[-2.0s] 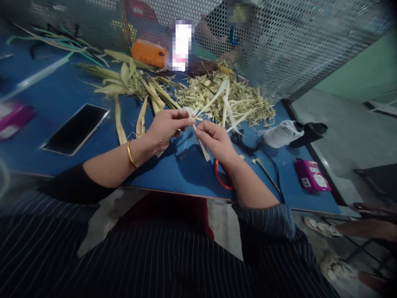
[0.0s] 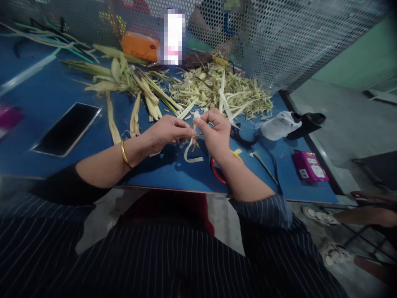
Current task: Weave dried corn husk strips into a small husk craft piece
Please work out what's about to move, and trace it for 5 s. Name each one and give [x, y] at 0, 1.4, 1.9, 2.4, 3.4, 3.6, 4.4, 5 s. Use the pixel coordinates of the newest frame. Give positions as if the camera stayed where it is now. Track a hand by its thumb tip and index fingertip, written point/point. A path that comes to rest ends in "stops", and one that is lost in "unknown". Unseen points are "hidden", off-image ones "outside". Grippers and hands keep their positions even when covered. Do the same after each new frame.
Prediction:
woven corn husk strips: [195, 131] [193, 114] [191, 115] [192, 117] [171, 109] [182, 117] [183, 125] [177, 119]
left hand: [198, 134]/[194, 141] [187, 114]/[187, 116] [193, 114]/[192, 119] [195, 117]/[192, 124] [176, 104]/[175, 106] [190, 117]/[187, 124] [187, 121]/[182, 124] [182, 113]/[188, 112]
right hand: [195, 116]/[200, 127] [199, 113]/[202, 117] [196, 114]/[200, 117] [196, 114]/[198, 118] [219, 104]/[218, 110] [227, 100]/[222, 103] [186, 134]/[187, 137] [178, 141]/[171, 135]

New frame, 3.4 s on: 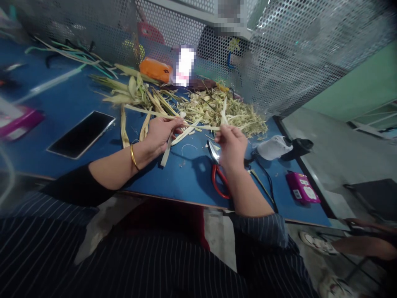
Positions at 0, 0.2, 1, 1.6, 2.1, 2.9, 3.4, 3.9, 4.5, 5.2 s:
woven corn husk strips: [180, 124] [189, 133] [189, 140] [185, 134] [188, 137] [194, 133] [190, 135] [200, 140] [193, 134] [196, 138]
left hand: [185, 121]/[184, 122] [196, 133]/[194, 139] [194, 136]/[189, 139] [189, 129]/[194, 129] [195, 133]/[192, 138] [198, 133]/[196, 133] [196, 132]/[191, 133] [203, 145]/[197, 151] [197, 136]/[195, 139] [198, 138]/[193, 140]
right hand: [223, 125]/[222, 129] [230, 123]/[226, 124] [193, 148]/[193, 151] [185, 153]/[178, 148] [190, 147]/[188, 149] [201, 134]/[204, 139] [193, 146]/[188, 146] [204, 135]/[208, 142] [195, 143]/[195, 138] [205, 136]/[204, 140]

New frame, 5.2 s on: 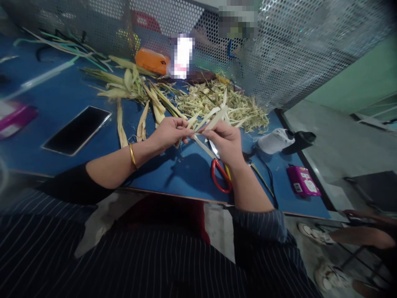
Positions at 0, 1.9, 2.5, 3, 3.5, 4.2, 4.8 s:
woven corn husk strips: [194, 132] [198, 136] [202, 149] [201, 143] [193, 137] [192, 129] [187, 128]
right hand: [204, 130]/[202, 134] [197, 131]/[201, 130] [213, 119]/[215, 129] [211, 120]/[210, 127] [202, 134]/[200, 138] [183, 147]/[182, 146] [181, 158]/[181, 160]

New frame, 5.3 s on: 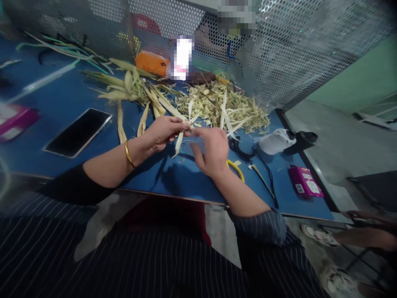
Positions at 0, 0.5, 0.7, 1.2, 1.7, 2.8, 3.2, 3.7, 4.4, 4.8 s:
woven corn husk strips: [187, 125] [188, 127] [189, 126] [191, 134] [195, 141] [197, 135] [194, 129] [192, 128] stops
left hand: [193, 128]/[190, 128] [197, 130]/[190, 131] [195, 126]/[190, 126] [200, 130]/[192, 138] [200, 143]/[193, 147] [202, 134]/[201, 141] [202, 127]/[199, 130] [202, 129]/[196, 129] [198, 128]/[194, 130] [198, 130]/[191, 131]
right hand: [189, 145]/[189, 140] [196, 137]/[197, 146] [199, 135]/[201, 145] [204, 126]/[205, 135] [210, 122]/[212, 139] [209, 125]/[209, 130] [189, 135]/[196, 147] [191, 139]/[197, 149] [194, 137]/[197, 136] [197, 135]/[198, 141]

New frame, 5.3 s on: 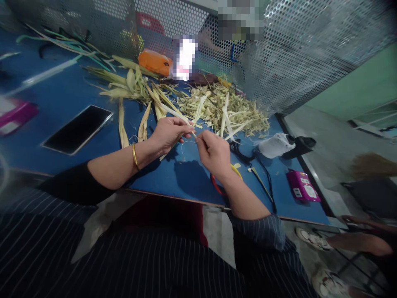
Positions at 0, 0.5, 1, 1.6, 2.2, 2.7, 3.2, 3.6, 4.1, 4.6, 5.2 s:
woven corn husk strips: [192, 127] [190, 129] [194, 138] [198, 143] [191, 128] [192, 127] [197, 135] [195, 131] [194, 129] [193, 129] [194, 138]
left hand: [198, 128]/[192, 130] [198, 131]/[192, 134] [200, 142]/[195, 147] [200, 150]/[196, 158] [195, 125]/[194, 133] [194, 126]/[195, 129] [197, 140]/[198, 140] [191, 128]/[193, 127] [197, 128]/[194, 135] [197, 129]/[195, 134] [204, 149]/[199, 154]
right hand: [198, 139]/[200, 147] [199, 133]/[199, 143] [205, 127]/[208, 141] [197, 135]/[200, 140] [199, 133]/[202, 142] [198, 136]/[200, 143] [207, 131]/[204, 125] [199, 136]/[199, 140] [198, 135]/[195, 135] [198, 136]/[196, 136] [195, 136]/[196, 138]

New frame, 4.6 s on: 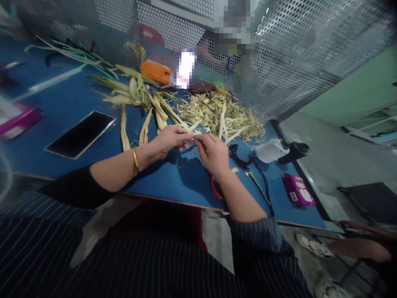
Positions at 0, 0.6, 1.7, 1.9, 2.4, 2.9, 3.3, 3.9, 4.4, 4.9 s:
woven corn husk strips: [193, 135] [193, 143] [188, 136] [189, 137] [197, 139] [188, 135] [197, 140] [199, 140] [192, 137] [192, 136]
left hand: [196, 134]/[195, 140] [203, 153]/[199, 158] unknown
right hand: [198, 141]/[195, 141] [194, 141]/[195, 143] [185, 154]/[178, 149] [190, 149]/[186, 149] [202, 138]/[205, 142] [198, 145]/[190, 140] [204, 137]/[203, 143] [208, 133]/[208, 138] [189, 146]/[193, 154] [209, 132]/[211, 136]

